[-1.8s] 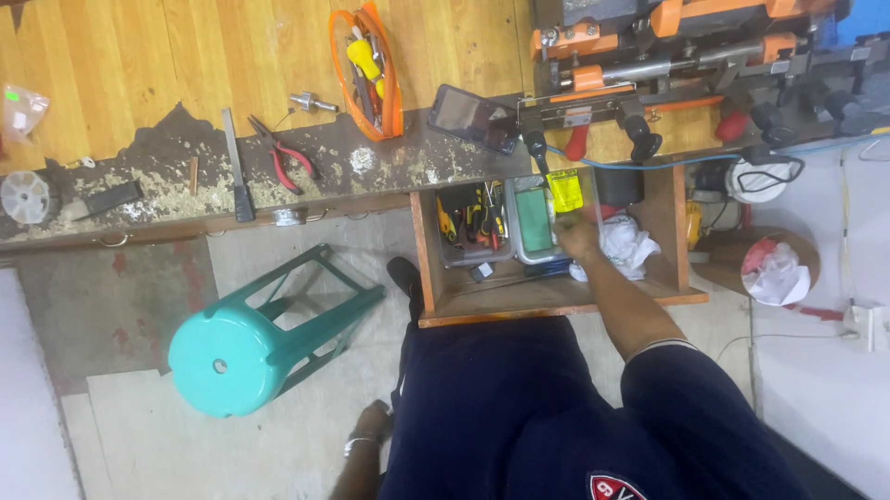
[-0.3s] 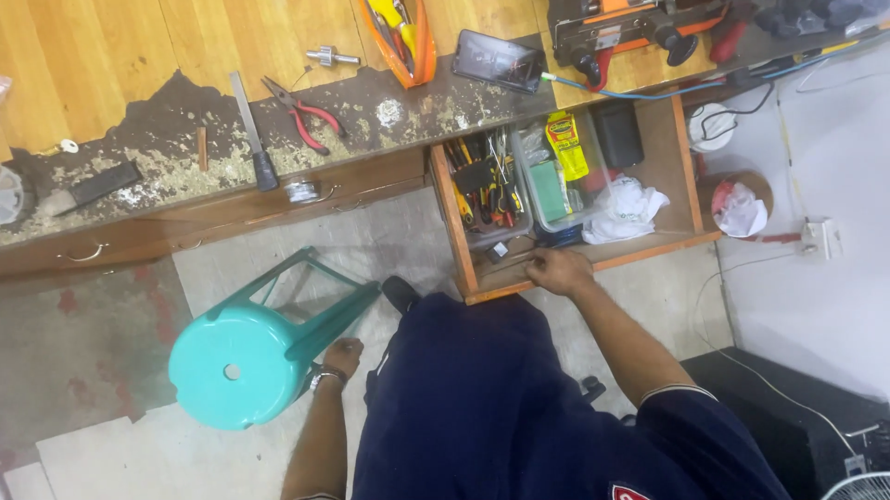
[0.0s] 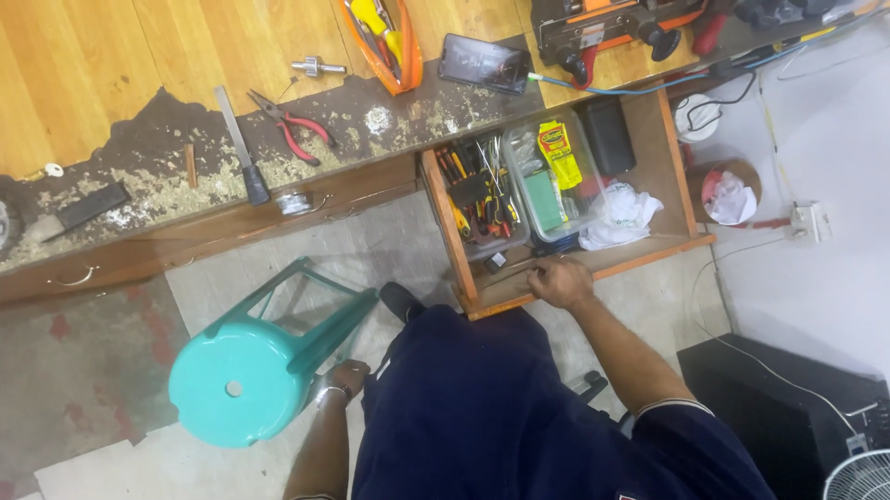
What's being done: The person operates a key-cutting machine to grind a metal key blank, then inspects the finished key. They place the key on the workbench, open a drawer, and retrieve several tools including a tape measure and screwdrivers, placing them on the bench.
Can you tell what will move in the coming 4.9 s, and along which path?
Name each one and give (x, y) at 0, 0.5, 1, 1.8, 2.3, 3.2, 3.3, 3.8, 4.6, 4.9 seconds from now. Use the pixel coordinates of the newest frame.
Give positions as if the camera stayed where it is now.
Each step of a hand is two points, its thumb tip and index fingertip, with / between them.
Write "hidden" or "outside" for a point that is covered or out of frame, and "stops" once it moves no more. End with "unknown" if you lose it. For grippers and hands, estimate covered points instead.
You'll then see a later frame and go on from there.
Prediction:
screwdriver set in black pouch: (469, 192) (469, 192) (465, 193) (513, 235) (482, 246) (359, 341) (361, 346) (376, 343) (376, 316) (376, 322)
orange utility knife: (458, 215) (458, 215) (458, 215) (458, 215) (458, 215) (446, 193) (448, 192) (454, 188) (554, 178) (530, 189)
left hand: (363, 365)/(361, 364) (370, 336)/(366, 335) (379, 394)/(378, 397) (377, 362)/(374, 365) (417, 289)/(406, 276) (383, 315)/(359, 329) (381, 325)/(366, 335) (398, 328)/(385, 335) (406, 306)/(377, 313) (404, 307)/(378, 312)
right hand: (531, 272)/(537, 270) (487, 214)/(490, 207) (467, 179)/(476, 167) (524, 248)/(519, 233) (488, 264)/(499, 244) (446, 207)/(457, 202) (446, 204)/(460, 195) (455, 207)/(464, 198) (545, 200)/(558, 192) (518, 211)/(532, 198)

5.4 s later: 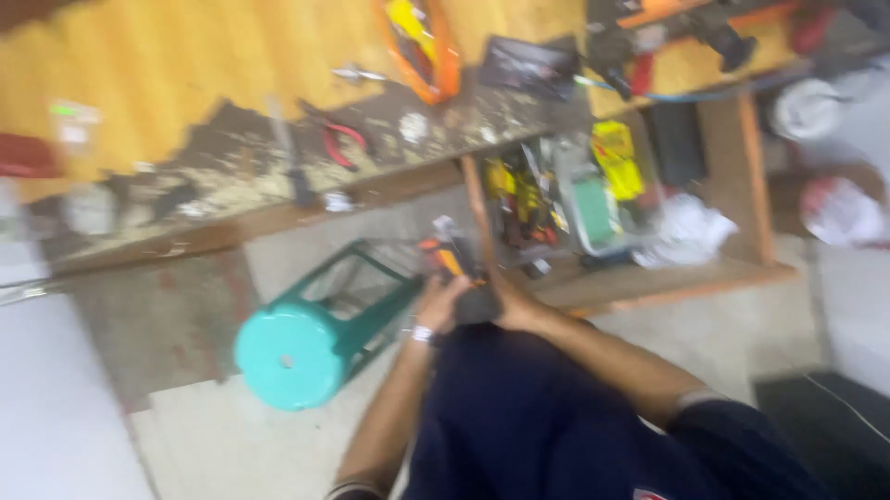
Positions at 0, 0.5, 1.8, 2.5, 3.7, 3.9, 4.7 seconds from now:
screwdriver set in black pouch: (459, 278) (449, 276) (394, 346) (404, 302) (383, 341) (385, 333) (403, 358)
orange utility knife: (456, 253) (462, 318) (422, 364) (427, 335) (406, 369) (407, 362) (430, 379)
yellow folding hex key set: (503, 181) (503, 181) (505, 182) (590, 220) (431, 129) stops
left hand: (479, 268)/(463, 262) (450, 263)/(459, 268) (384, 337)/(402, 338) (399, 288)/(415, 295) (372, 328)/(389, 331) (377, 323)/(393, 325) (393, 348)/(413, 349)
right hand: (470, 287)/(480, 268) (458, 333)/(452, 292) (493, 178)/(498, 181) (595, 199)/(561, 205) (461, 144)/(467, 123) (498, 186)/(499, 189) (506, 190)/(508, 189)

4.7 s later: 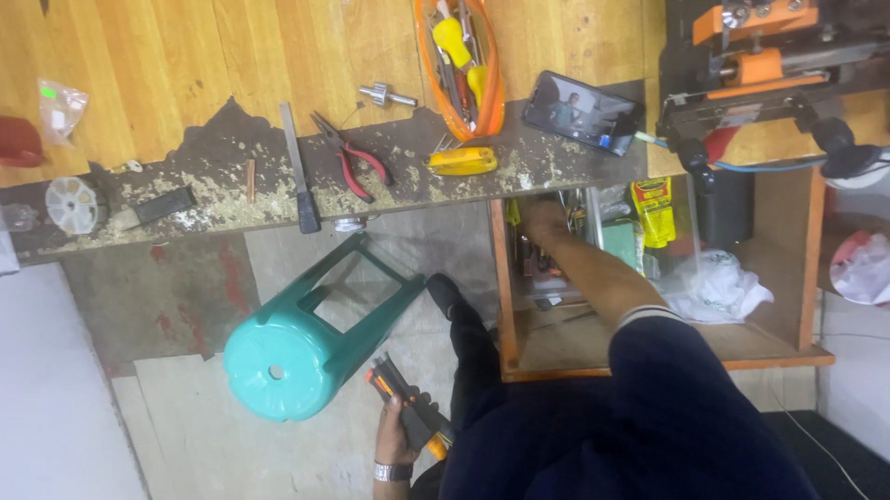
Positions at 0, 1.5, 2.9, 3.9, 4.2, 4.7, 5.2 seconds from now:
screwdriver set in black pouch: (403, 403) (400, 366) (398, 388) (398, 399) (402, 402) (392, 387) (393, 375)
orange utility knife: (432, 442) (419, 414) (421, 429) (426, 441) (430, 444) (415, 431) (411, 426)
yellow tape measure: (515, 212) (559, 325) (522, 261) stops
thin metal hex keys: hidden hidden hidden hidden hidden (528, 215) (571, 244)
left hand: (395, 393)/(415, 392) (399, 353)/(412, 356) (393, 377)/(411, 375) (391, 391)/(410, 390) (395, 394)/(414, 392) (388, 381)/(405, 376) (392, 366)/(409, 367)
right hand: (531, 226)/(533, 225) (548, 352)/(561, 315) (521, 255)/(528, 244) (506, 214)/(502, 225) (513, 211)/(507, 221) (531, 224)/(525, 222) (579, 245)/(571, 240)

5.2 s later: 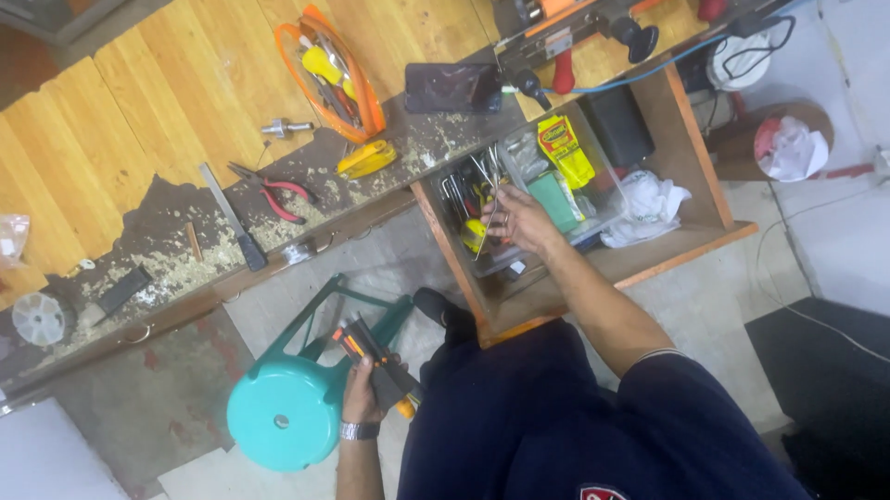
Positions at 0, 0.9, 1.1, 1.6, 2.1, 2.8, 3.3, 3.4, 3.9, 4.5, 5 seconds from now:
screwdriver set in black pouch: (371, 364) (369, 364) (368, 363) (371, 374) (381, 368) stops
yellow tape measure: (474, 236) (474, 236) (474, 236) (474, 236) (493, 242) (522, 250) (470, 224) (458, 206) (489, 246) (449, 188) (449, 188)
thin metal hex keys: (491, 194) (491, 200) (489, 198) (460, 188) hidden hidden hidden hidden hidden hidden hidden
left hand: (366, 354)/(386, 353) (363, 356)/(383, 354) (362, 356)/(380, 355) (362, 363)/(381, 361) (375, 359)/(395, 358) (379, 361)/(398, 359) stops
right hand: (497, 192)/(489, 191) (493, 197)/(485, 194) (489, 198)/(482, 195) (462, 195)/(460, 194) (473, 232)/(476, 228) (507, 254)/(509, 237) (461, 231)/(461, 209) (449, 216)/(452, 192) (479, 249)/(477, 228) (473, 222)/(474, 227) (486, 248)/(493, 246)

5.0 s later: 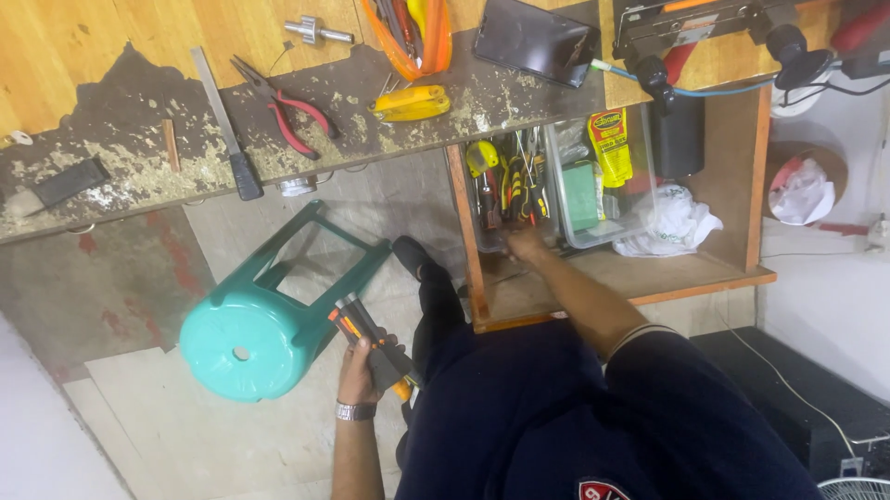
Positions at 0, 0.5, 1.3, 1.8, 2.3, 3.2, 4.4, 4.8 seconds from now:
screwdriver set in black pouch: (369, 344) (367, 361) (350, 365) (339, 369) (336, 369) (335, 374) (344, 377) (343, 375)
orange utility knife: (399, 387) (398, 402) (382, 406) (370, 408) (367, 410) (366, 414) (375, 416) (373, 415)
left hand: (364, 339)/(385, 336) (361, 353)/(382, 350) (345, 360)/(366, 352) (332, 362)/(355, 356) (328, 363)/(347, 354) (328, 368)/(348, 360) (336, 372)/(357, 365) (338, 370)/(358, 363)
right hand: (501, 232)/(507, 229) (494, 216)/(503, 234) (520, 222)/(529, 227) (519, 221)/(529, 229) (519, 221)/(529, 233) (514, 225)/(523, 230) (475, 197)/(488, 208) (488, 191)/(510, 194)

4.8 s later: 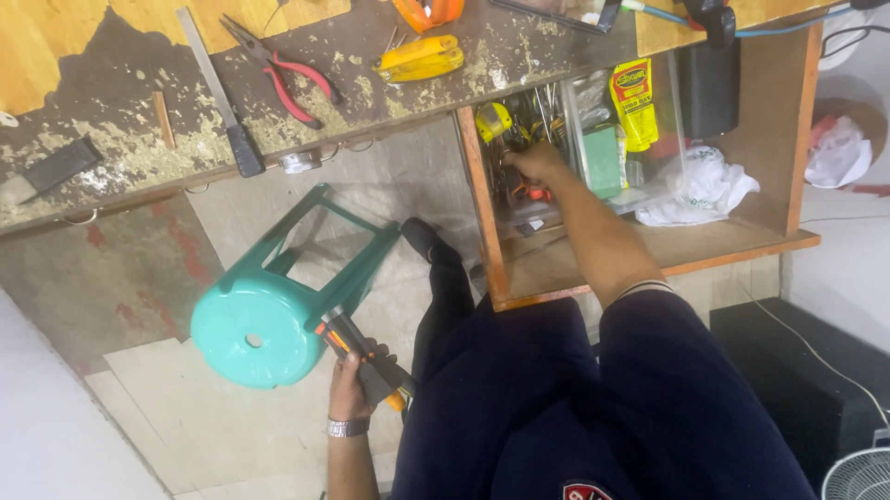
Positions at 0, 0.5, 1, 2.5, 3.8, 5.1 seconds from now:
screwdriver set in black pouch: (359, 358) (356, 362) (357, 370) (384, 326) (375, 341) (385, 340)
orange utility knife: (392, 399) (391, 403) (391, 407) (413, 370) (402, 384) (413, 382)
bunch of yellow-and-black screwdrivers: (535, 156) (531, 157) (529, 155) (547, 147) (537, 134) (539, 134)
left hand: (353, 353)/(373, 346) (352, 358)/(372, 351) (348, 365)/(371, 357) (378, 317)/(396, 312) (368, 333)/(380, 325) (378, 329)/(392, 322)
right hand: (503, 159)/(526, 162) (504, 154)/(520, 160) (502, 152)/(513, 160) (531, 171)/(565, 136) (514, 166)/(544, 135) (515, 156)/(558, 143)

